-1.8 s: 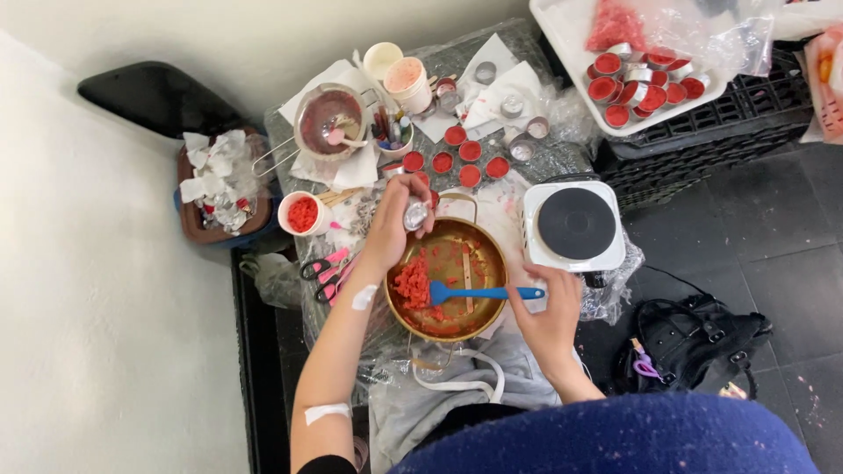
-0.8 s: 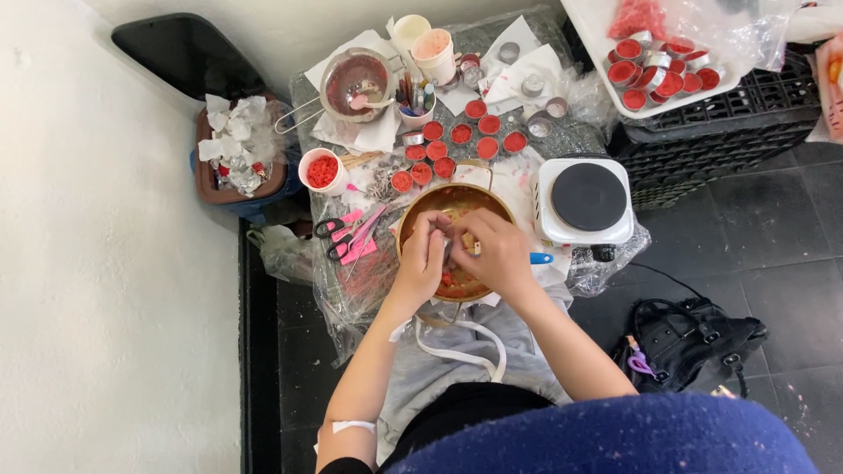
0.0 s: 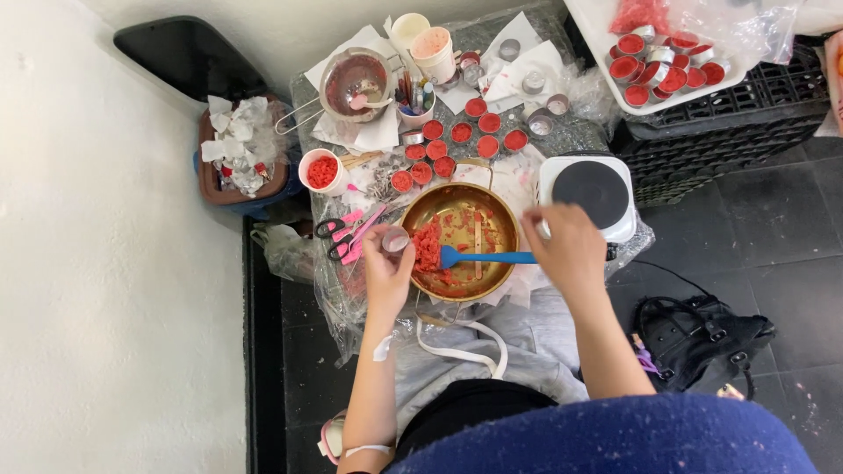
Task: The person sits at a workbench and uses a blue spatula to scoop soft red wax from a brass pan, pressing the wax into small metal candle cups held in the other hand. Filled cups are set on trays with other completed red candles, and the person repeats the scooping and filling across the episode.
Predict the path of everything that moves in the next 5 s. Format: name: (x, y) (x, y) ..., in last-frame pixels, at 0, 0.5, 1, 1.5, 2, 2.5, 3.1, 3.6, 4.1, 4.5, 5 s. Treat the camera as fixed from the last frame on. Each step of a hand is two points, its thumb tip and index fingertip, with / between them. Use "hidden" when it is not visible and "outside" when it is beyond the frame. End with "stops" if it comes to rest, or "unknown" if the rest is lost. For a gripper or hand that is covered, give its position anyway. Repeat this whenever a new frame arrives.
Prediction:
blue silicone spatula: (487, 257) (485, 262) (526, 245) (517, 251) (533, 238) (491, 268) (489, 255) (506, 254) (532, 242) (522, 238) (535, 235)
small metal candle cup: (395, 240) (399, 237) (432, 234) (448, 232) (439, 228) (435, 218) (436, 223) (434, 221) (435, 223) (439, 235) (434, 231)
left hand: (411, 245)/(393, 226) (409, 251)/(391, 224) (440, 248)/(423, 223) (456, 244)/(435, 224) (443, 245)/(433, 220) (431, 231)/(429, 219) (443, 240)/(430, 215) (440, 237)/(429, 215) (430, 236)/(432, 212) (439, 252)/(424, 205) (433, 245)/(430, 215)
right hand: (524, 219)/(531, 218) (521, 259)/(510, 255) (590, 254)/(567, 248) (582, 268)/(560, 263) (601, 262)/(581, 255) (512, 325)/(514, 310) (529, 299)/(522, 291) (560, 287)/(545, 283) (606, 250)/(585, 254) (592, 249)/(572, 251) (616, 253)/(591, 257)

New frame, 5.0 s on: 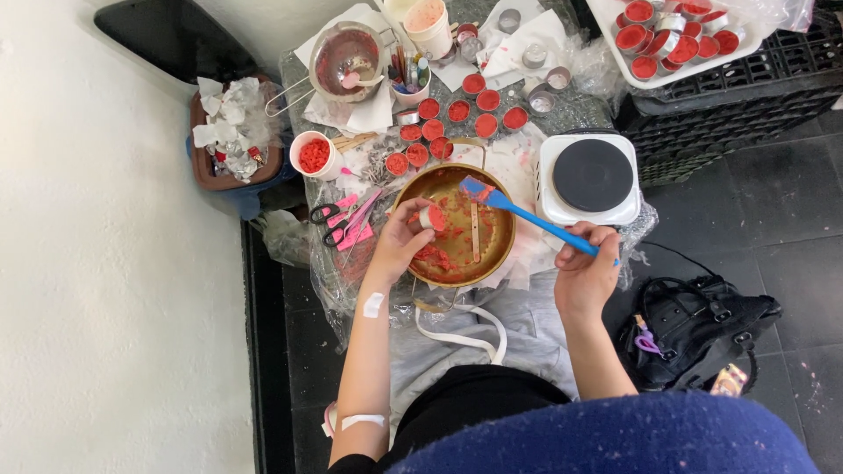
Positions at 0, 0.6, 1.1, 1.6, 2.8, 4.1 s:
blue silicone spatula: (536, 221) (514, 250) (490, 244) (485, 248) (510, 257) (506, 246)
small metal candle cup: (432, 219) (436, 221) (399, 202) (393, 204) (452, 224) (433, 220)
left hand: (431, 233)/(428, 203) (436, 237)/(433, 208) (402, 216)/(389, 192) (392, 217)/(383, 192) (453, 236)/(446, 209) (431, 233)/(426, 211)
right hand: (621, 237)/(594, 242) (593, 253)/(554, 270) (542, 247)/(519, 257) (545, 244)/(524, 259) (598, 277)/(554, 291) (567, 251)/(527, 257)

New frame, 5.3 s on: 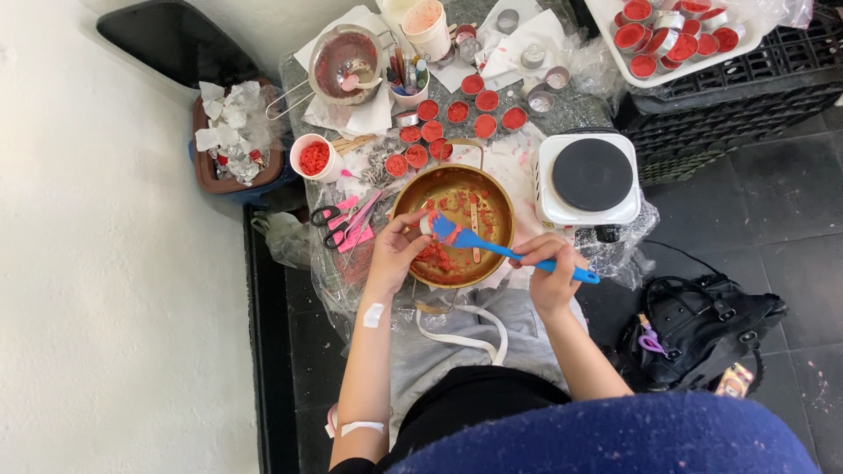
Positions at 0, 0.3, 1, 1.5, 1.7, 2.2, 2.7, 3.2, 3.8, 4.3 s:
blue silicone spatula: (511, 253) (532, 255) (514, 255) (498, 258) (498, 245) (495, 257) (502, 237) (506, 250) (522, 244) (500, 250)
small metal candle cup: (431, 224) (433, 224) (428, 220) (428, 219) (438, 223) (417, 217) (423, 216) (420, 206) (415, 206) (425, 216)
left hand: (429, 239)/(423, 214) (430, 239)/(424, 215) (428, 237)/(420, 213) (429, 238)/(421, 218) (440, 244)/(430, 221) (417, 233)/(408, 205) (421, 232)/(411, 206) (419, 219)/(413, 198) (416, 222)/(404, 194) (425, 230)/(416, 203)
right hand: (569, 245)/(529, 262) (598, 244)/(554, 262) (573, 255)/(536, 267) (547, 259)/(518, 270) (546, 251)/(520, 258) (492, 284)/(488, 269) (521, 261)/(518, 254) (529, 272)/(527, 268) (548, 245)/(538, 253) (548, 248)/(522, 262)

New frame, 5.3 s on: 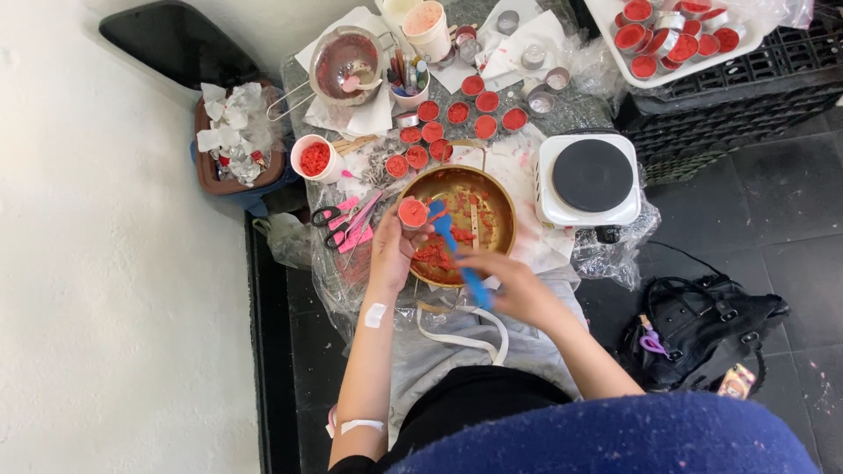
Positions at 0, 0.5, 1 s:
blue silicone spatula: (460, 257) (445, 268) (445, 268)
right hand: (471, 290)/(456, 262) (464, 244)/(449, 217) (455, 251)/(445, 241)

